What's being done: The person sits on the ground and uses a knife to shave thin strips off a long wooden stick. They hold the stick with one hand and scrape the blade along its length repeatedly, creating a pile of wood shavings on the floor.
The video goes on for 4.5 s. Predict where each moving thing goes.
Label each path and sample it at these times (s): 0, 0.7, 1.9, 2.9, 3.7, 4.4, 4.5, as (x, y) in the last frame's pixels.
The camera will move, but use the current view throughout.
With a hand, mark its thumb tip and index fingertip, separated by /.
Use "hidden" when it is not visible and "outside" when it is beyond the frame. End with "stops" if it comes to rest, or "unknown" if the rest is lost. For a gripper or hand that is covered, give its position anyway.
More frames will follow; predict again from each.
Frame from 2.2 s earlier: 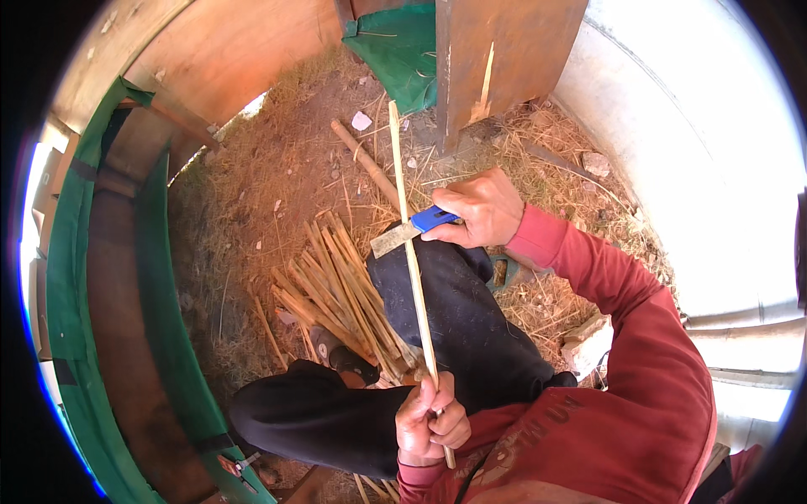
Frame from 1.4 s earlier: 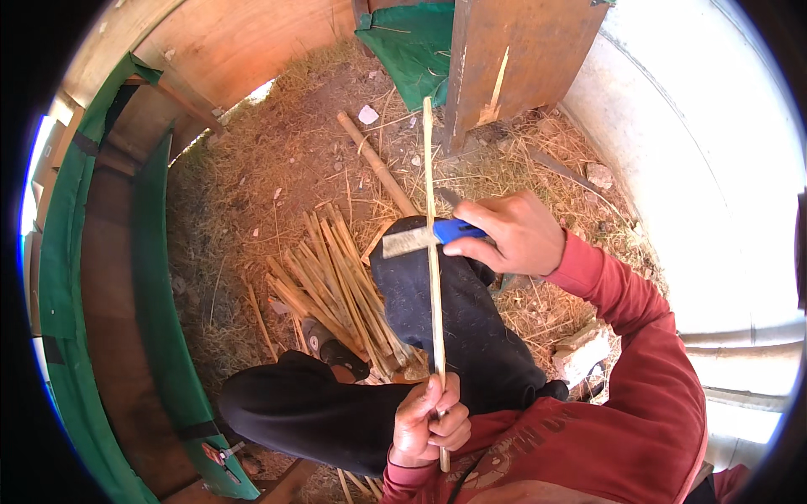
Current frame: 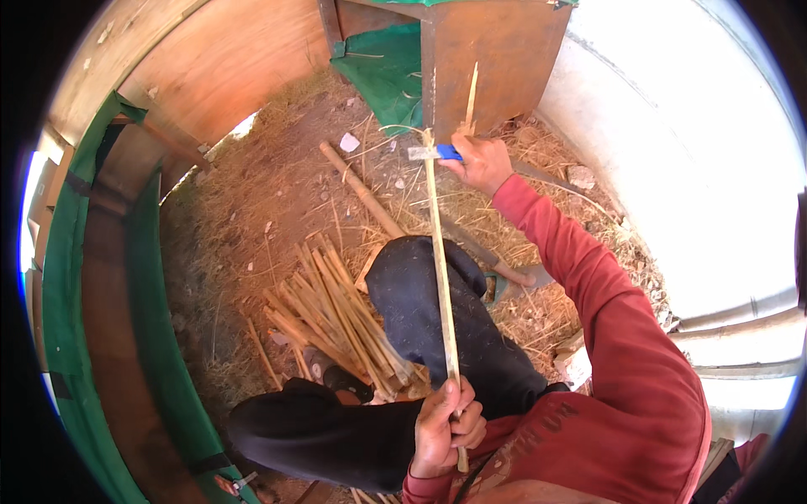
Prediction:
long thin wooden stick: (444, 296) (434, 296) (425, 294) (432, 287) (413, 278) (425, 274) (426, 273)
blue-handled utility knife: (441, 152) (438, 227) (435, 236) (461, 152) (429, 244) (448, 174) (454, 173)
left hand: (442, 378)/(458, 406) (426, 378)/(442, 412) (422, 379)/(440, 416) (431, 395)/(445, 429) (423, 376)/(455, 371) (424, 380)/(460, 401) (422, 377)/(458, 399)
right hand: (435, 163)/(458, 150) (444, 246)/(455, 228) (443, 241)/(467, 223) (460, 172)/(476, 165) (437, 262)/(451, 239) (451, 187)/(464, 178) (455, 187)/(467, 185)

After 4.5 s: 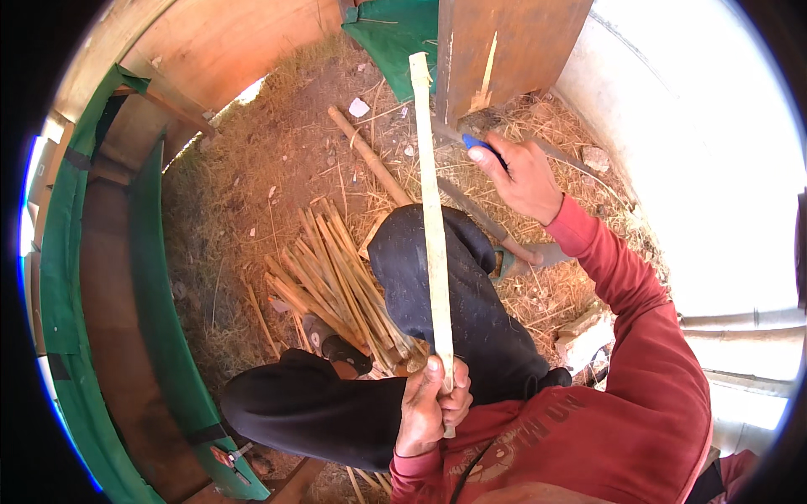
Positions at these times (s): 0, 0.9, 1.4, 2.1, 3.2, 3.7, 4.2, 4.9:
long thin wooden stick: (435, 244) (415, 265) (417, 259) (430, 252) (431, 249) (430, 250) (395, 269) (414, 256)
blue-handled utility knife: (469, 141) (462, 137) (425, 210) (440, 198) (442, 195) (443, 219) (526, 57) (425, 186)
left hand: (424, 356)/(460, 381) (408, 359)/(432, 398) (407, 344)/(434, 386) (416, 332)/(446, 366) (420, 339)/(449, 376) (420, 344)/(448, 380) (401, 354)/(431, 386) (409, 338)/(439, 374)
right hand: (470, 155)/(482, 155) (463, 156)/(467, 142) (428, 227)/(445, 194) (445, 218)/(461, 195) (445, 219)/(470, 201) (451, 235)/(480, 212) (509, 71)/(521, 92) (433, 211)/(462, 190)

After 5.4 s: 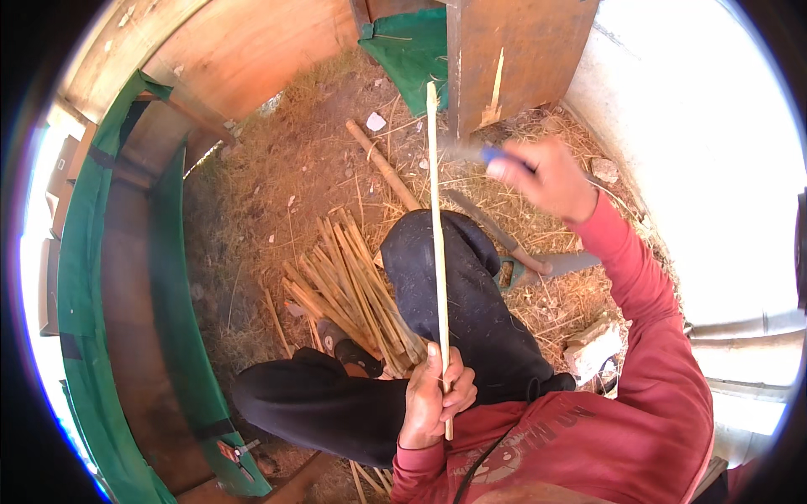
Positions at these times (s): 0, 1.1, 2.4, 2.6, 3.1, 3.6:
long thin wooden stick: (440, 260) (438, 257) (446, 253) (445, 254) (422, 284) (447, 273)
blue-handled utility knife: (488, 155) (485, 191) (460, 201) (457, 190) (459, 205) (460, 222)
left hand: (422, 342)/(446, 380) (432, 344)/(463, 328) (444, 348)/(455, 327) (446, 342)/(457, 322) (432, 376)/(438, 349) (448, 368)/(455, 339)
right hand: (490, 169)/(499, 169) (489, 209)/(504, 200) (460, 218)/(482, 195) (461, 205)/(483, 178) (526, 105)/(540, 106) (469, 234)/(487, 207)

